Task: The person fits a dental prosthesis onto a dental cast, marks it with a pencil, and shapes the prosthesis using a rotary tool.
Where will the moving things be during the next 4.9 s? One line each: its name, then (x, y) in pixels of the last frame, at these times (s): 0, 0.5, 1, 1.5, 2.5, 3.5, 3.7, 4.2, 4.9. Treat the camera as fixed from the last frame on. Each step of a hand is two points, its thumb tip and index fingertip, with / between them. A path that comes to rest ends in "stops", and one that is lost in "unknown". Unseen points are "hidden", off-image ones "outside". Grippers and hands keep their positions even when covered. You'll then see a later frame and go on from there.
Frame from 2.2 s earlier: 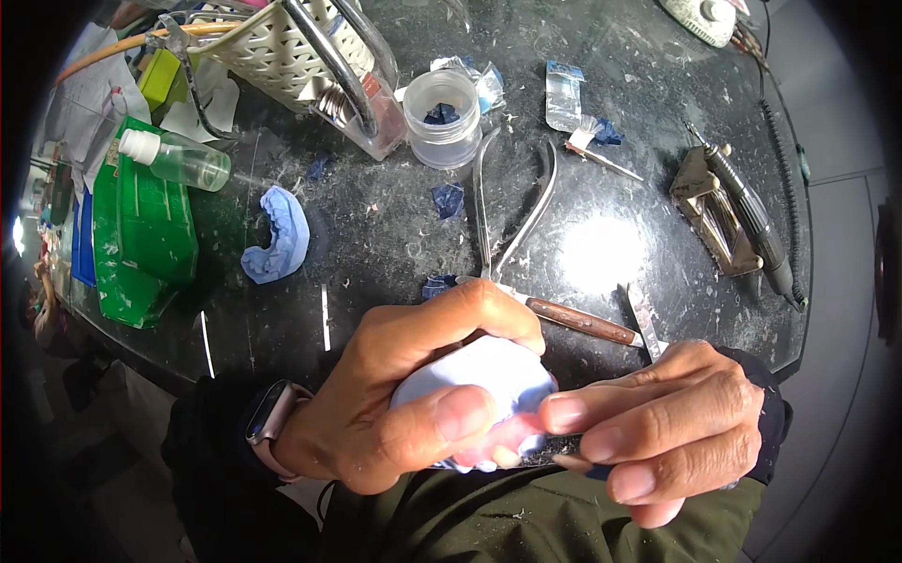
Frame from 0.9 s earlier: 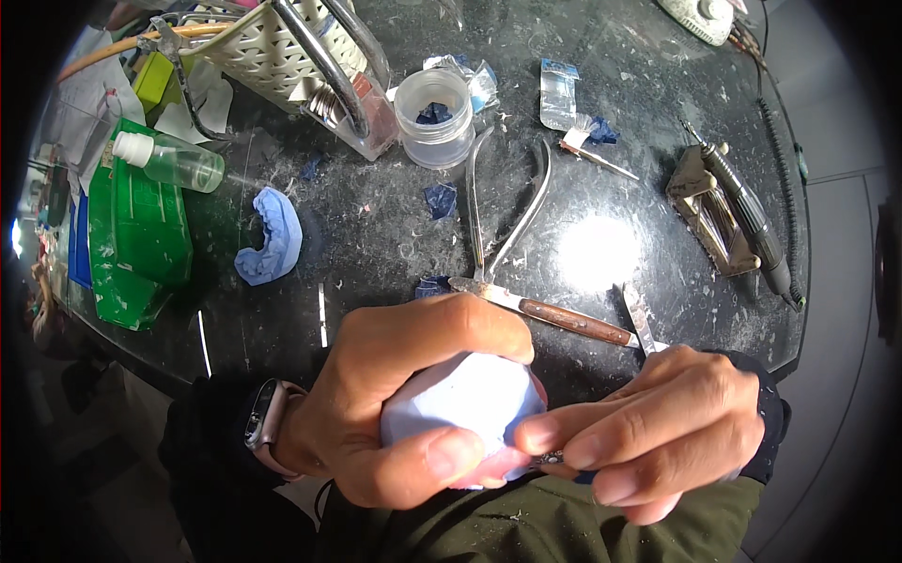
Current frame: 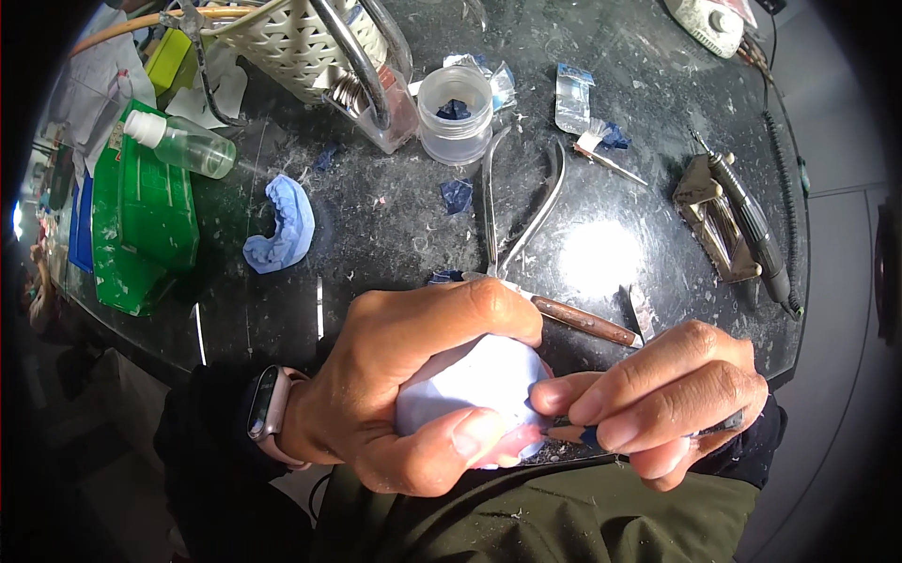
large light-blue dental cast: (476, 386) (486, 375) (488, 411) (496, 409) (495, 393) (493, 382) (493, 405) (498, 418) (481, 377)
pink dental prosthesis: (507, 448) (522, 428) (510, 412) (517, 410) (510, 412) (511, 410) (518, 413) (544, 430) (514, 406)
short blue pencil: (586, 436) (589, 410) (545, 435) (540, 431) (547, 440) (603, 203) (622, 194) stops
left hand: (484, 447)/(520, 329) (493, 392)/(519, 334) (461, 352)/(498, 344) (472, 355)/(507, 352) (480, 348)/(500, 363) (468, 356)/(510, 345) (507, 373)/(524, 340) (513, 461)/(534, 349) (507, 442)/(514, 281)
right hand: (628, 458)/(613, 434) (635, 449)/(614, 406) (588, 492)/(571, 436) (571, 492)/(567, 433) (561, 490)/(563, 445) (613, 264)/(618, 222) (549, 395)/(555, 370) (554, 408)/(571, 382) (547, 368)/(578, 320)

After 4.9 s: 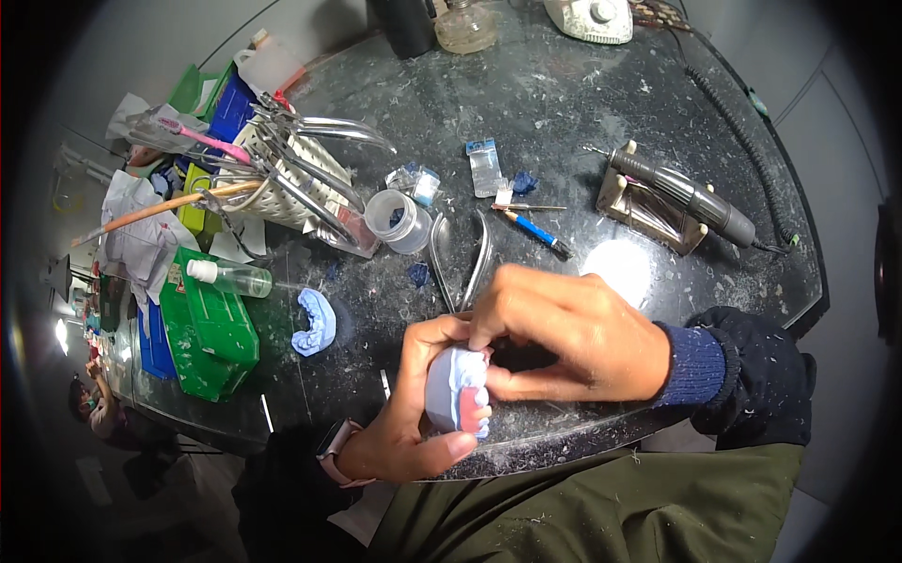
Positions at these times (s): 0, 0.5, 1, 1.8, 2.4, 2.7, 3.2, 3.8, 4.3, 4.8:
large light-blue dental cast: (451, 390) (464, 405) (437, 342) (464, 367) (459, 346) (463, 382) (476, 388) (459, 363) (463, 373) (467, 378)
pink dental prosthesis: (475, 405) (497, 400) (470, 347) (444, 337) (446, 322) (479, 367) (491, 370) (452, 340) (453, 345) (456, 355)
left hand: (476, 434)/(469, 320) (515, 436)/(495, 342) (484, 379)/(419, 281) (508, 357)/(459, 317) (505, 355)/(450, 308) (517, 381)/(472, 332) (525, 382)/(488, 332) (506, 365)/(455, 314) (514, 370)/(457, 320) (515, 377)/(463, 322)
right hand: (495, 374)/(496, 332) (507, 399)/(487, 367) (492, 368)/(489, 286) (503, 370)/(463, 323) (489, 382)/(476, 308) (482, 421)/(483, 354) (487, 423)/(477, 359) (495, 374)/(465, 301) (499, 377)/(456, 316) (507, 380)/(459, 341)

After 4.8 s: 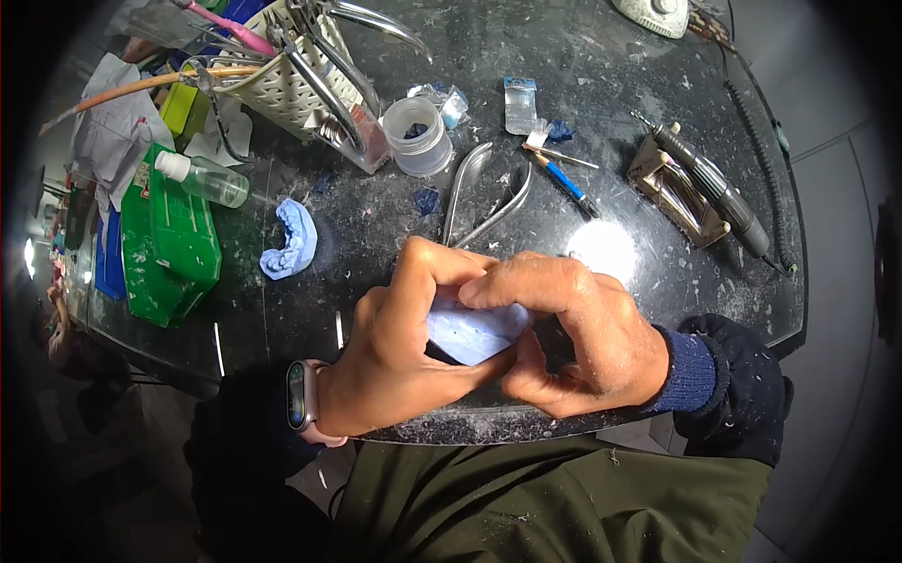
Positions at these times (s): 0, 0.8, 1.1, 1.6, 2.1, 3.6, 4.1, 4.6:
large light-blue dental cast: (474, 329) (453, 339) (468, 354) (443, 335) (450, 303) (451, 343) stops
pink dental prosthesis: (468, 299) (474, 321) (492, 344) (514, 355) (516, 301) (525, 389) (543, 388) (546, 399)
rotary tool handpiece: (713, 189) (713, 189) (713, 189) (713, 189) (713, 189) (699, 389) (668, 383) (614, 377)
left hand: (521, 336)/(482, 262) (507, 374)/(455, 259) (511, 412)/(468, 305) (508, 387)/(456, 306) (494, 330)/(464, 284) (498, 364)/(493, 375) (532, 410)/(534, 372) (524, 420)/(495, 415)
right hand: (516, 338)/(485, 281) (512, 357)/(498, 293) (499, 385)/(509, 331) (504, 388)/(528, 319) (512, 327)/(540, 281) (608, 401)/(572, 344) (577, 378)/(573, 356) (531, 464)/(584, 363)

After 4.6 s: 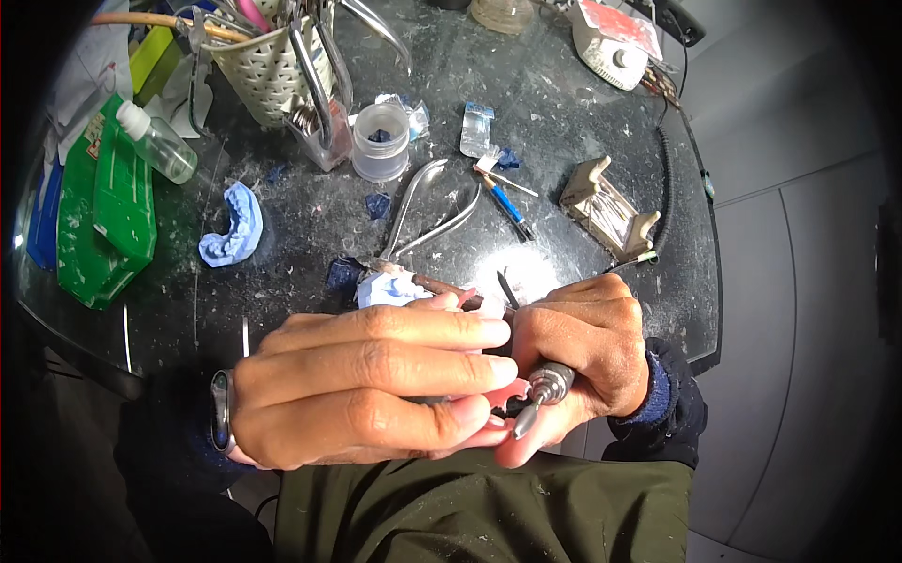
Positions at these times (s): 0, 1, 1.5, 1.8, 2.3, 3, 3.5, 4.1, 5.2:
pink dental prosthesis: (505, 393) (509, 385) (504, 369) (502, 369) (506, 451) (491, 453) (489, 464) (495, 422) (458, 311)
rotary tool handpiece: (554, 379) (556, 384) (556, 389) (558, 388) (569, 392) (542, 412) (545, 416) (601, 431) (529, 332)
left hand: (479, 416)/(465, 407) (476, 430)/(465, 409) (487, 412)/(466, 412) (478, 432)/(470, 417) (475, 473)/(503, 416) (481, 478)/(499, 423) (493, 467)/(493, 434) (453, 452)/(492, 399) (415, 329)/(422, 322)
right hand: (486, 460)/(529, 365) (489, 462)/(523, 363) (495, 471)/(521, 365) (495, 478)/(531, 366) (501, 464)/(559, 364) (493, 460)/(541, 376) (497, 443)/(542, 375) (524, 396)/(509, 387) (456, 356)/(534, 315)

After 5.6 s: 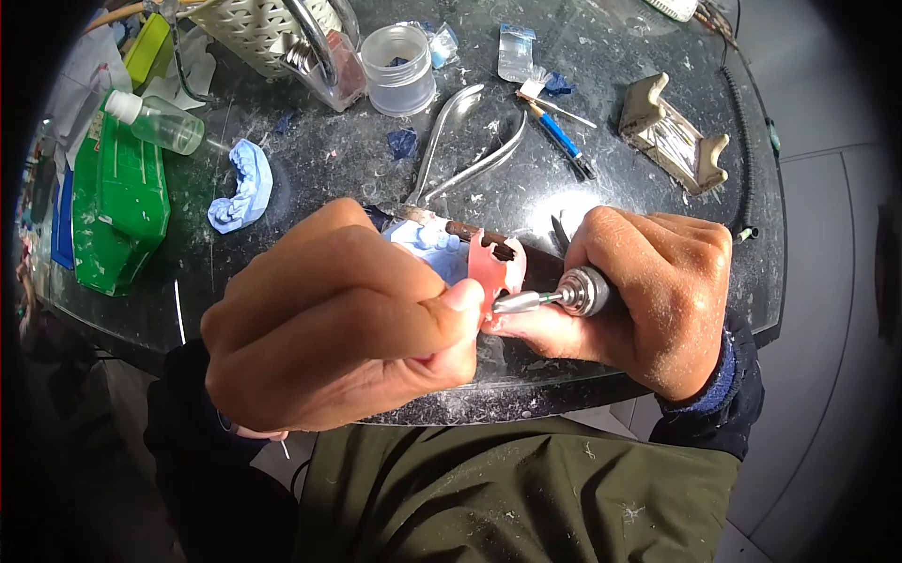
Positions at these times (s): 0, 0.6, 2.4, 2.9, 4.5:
pink dental prosthesis: (493, 270) (508, 277) (602, 52) (639, 43) (622, 20)
rotary tool handpiece: (584, 291) (582, 307) (668, 115) (694, 105) (673, 84)
left hand: (446, 303)/(440, 307) (466, 310)/(456, 293) unknown
right hand: (495, 320)/(600, 276) (499, 330)/(597, 284) (630, 89)/(648, 64) (662, 91)/(685, 56) (656, 76)/(665, 23)

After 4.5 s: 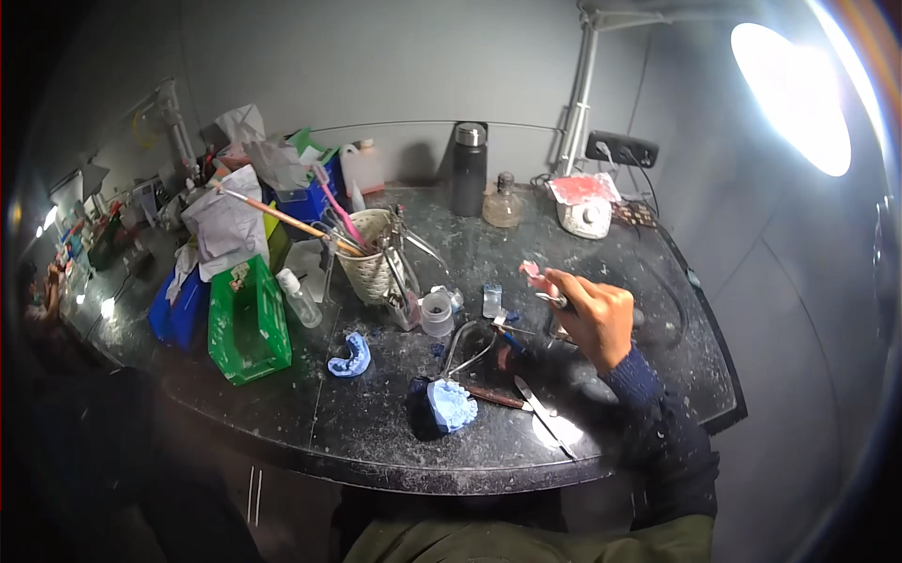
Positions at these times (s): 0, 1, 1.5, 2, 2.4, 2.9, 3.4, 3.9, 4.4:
pink dental prosthesis: (534, 276) (485, 284) (482, 371) (476, 394) stops
rotary tool handpiece: (564, 300) (522, 324) (533, 391) (532, 399) (523, 398) (514, 401) stops
right hand: (558, 298)/(551, 271) (515, 302)/(506, 278) (502, 371)/(494, 342) (505, 391)/(478, 360) (481, 417)/(517, 377) (485, 415)/(525, 379) (474, 406)/(527, 383) (476, 407)/(524, 384) (479, 412)/(523, 384)

